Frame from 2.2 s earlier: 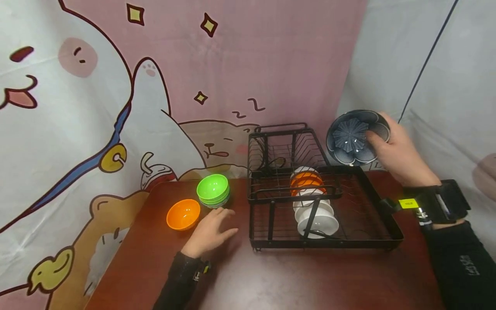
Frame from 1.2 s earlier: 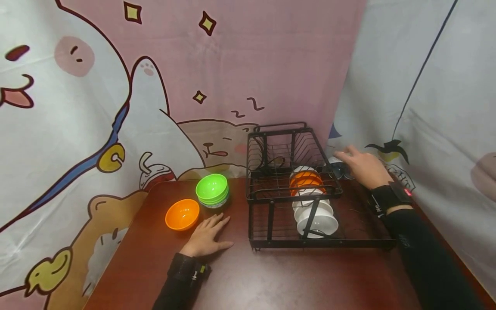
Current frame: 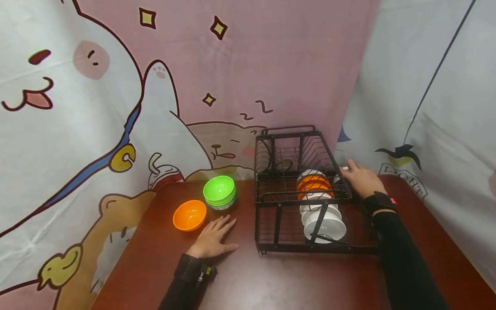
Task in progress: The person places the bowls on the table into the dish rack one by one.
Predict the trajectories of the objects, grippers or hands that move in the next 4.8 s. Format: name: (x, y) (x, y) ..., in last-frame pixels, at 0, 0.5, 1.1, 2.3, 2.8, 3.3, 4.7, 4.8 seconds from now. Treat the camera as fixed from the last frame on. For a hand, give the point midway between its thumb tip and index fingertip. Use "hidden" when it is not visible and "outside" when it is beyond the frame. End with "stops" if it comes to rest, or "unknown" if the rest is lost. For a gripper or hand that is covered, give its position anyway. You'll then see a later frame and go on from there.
dark blue flower-patterned bowl: (342, 177) (340, 178) (341, 180) (341, 179) (346, 181) (351, 181) stops
orange plastic bowl: (190, 215) (190, 215) (190, 215) (190, 215) (191, 215) (190, 215) (197, 159) (202, 159)
left hand: (235, 235) (235, 235) (235, 234) (232, 227) (183, 204) (176, 215) (177, 153) (181, 152)
right hand: (348, 175) (347, 173) (346, 175) (346, 175) (356, 169) (369, 179) (374, 133) (372, 132)

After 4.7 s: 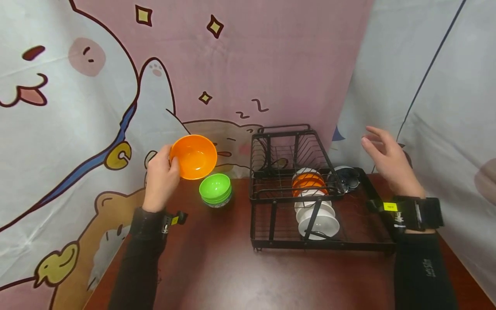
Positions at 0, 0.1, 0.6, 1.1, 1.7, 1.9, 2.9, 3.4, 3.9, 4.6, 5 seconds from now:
orange plastic bowl: (194, 158) (198, 157) (250, 148) (273, 158) (295, 143) (323, 135) (350, 177) (346, 180) (343, 181) (343, 186) (342, 186)
left hand: (173, 151) (178, 150) (230, 137) (254, 145) (239, 149) (213, 169) (197, 222) (197, 222) unknown
right hand: (367, 132) (365, 132) (296, 122) (279, 147) (302, 131) (331, 125) (365, 167) (355, 176) (350, 183) stops

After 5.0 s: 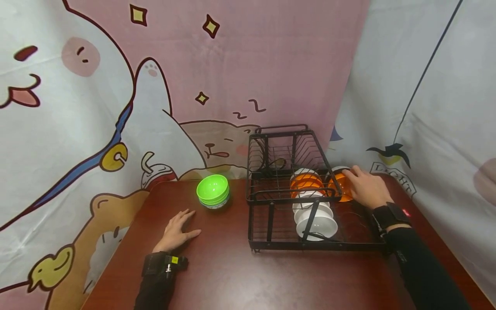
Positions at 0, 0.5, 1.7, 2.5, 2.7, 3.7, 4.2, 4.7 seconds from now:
green plastic bowl: (212, 187) (212, 187) (206, 187) (201, 148) (209, 148) (281, 148) (296, 137) (346, 133)
left hand: (195, 224) (192, 218) (189, 187) (181, 144) (190, 141) (255, 138) (261, 143) (208, 175)
right hand: (349, 181) (350, 183) (354, 176) (355, 120) (350, 118) (287, 136) (303, 126) (350, 126)

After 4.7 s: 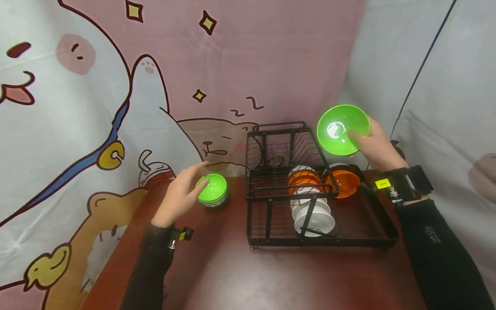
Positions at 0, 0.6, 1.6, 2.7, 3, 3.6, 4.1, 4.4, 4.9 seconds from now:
green plastic bowl: (343, 130) (353, 148) (345, 185) (344, 193) stops
green plastic bowl: (214, 187) (214, 187) (214, 187) (214, 187) (214, 187) (211, 187) (211, 189) (210, 188) (204, 166)
left hand: (206, 173) (190, 222) (190, 224) (189, 221) (188, 220) (196, 200) (193, 199) (193, 200) (181, 179)
right hand: (347, 123) (361, 140) (348, 185) (346, 185) (344, 183) (345, 182) (347, 183) (347, 183) (350, 159)

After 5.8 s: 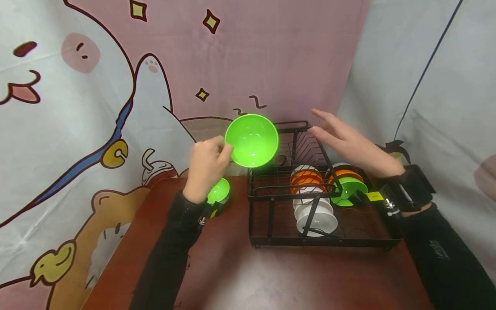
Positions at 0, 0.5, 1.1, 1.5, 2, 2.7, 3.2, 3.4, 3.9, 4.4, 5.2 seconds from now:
green plastic bowl: (252, 140) (283, 155) (304, 143) (349, 135) (360, 152) (353, 187) (347, 191) (346, 191) (345, 195) (349, 200) (349, 200)
left hand: (223, 152) (251, 160) (244, 163) (199, 187) (196, 218) unknown
right hand: (313, 119) (291, 144) (311, 133) (356, 126) (369, 145) (362, 179) (353, 190) stops

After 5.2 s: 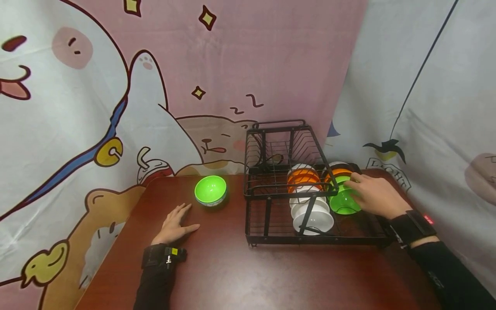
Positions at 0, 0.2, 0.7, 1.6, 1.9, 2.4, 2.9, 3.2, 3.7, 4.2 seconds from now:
green plastic bowl: (211, 189) (211, 189) (211, 189) (209, 190) (208, 190) (198, 165) (193, 152) (205, 141) (265, 141) (283, 151)
left hand: (192, 217) (192, 217) (192, 203) (189, 191) (188, 192) (176, 168) (168, 152) (182, 142) (237, 135) (257, 144)
right hand: (350, 193) (349, 194) (348, 194) (348, 193) (348, 193) (353, 158) (365, 137) (356, 125) (298, 122) (289, 138)

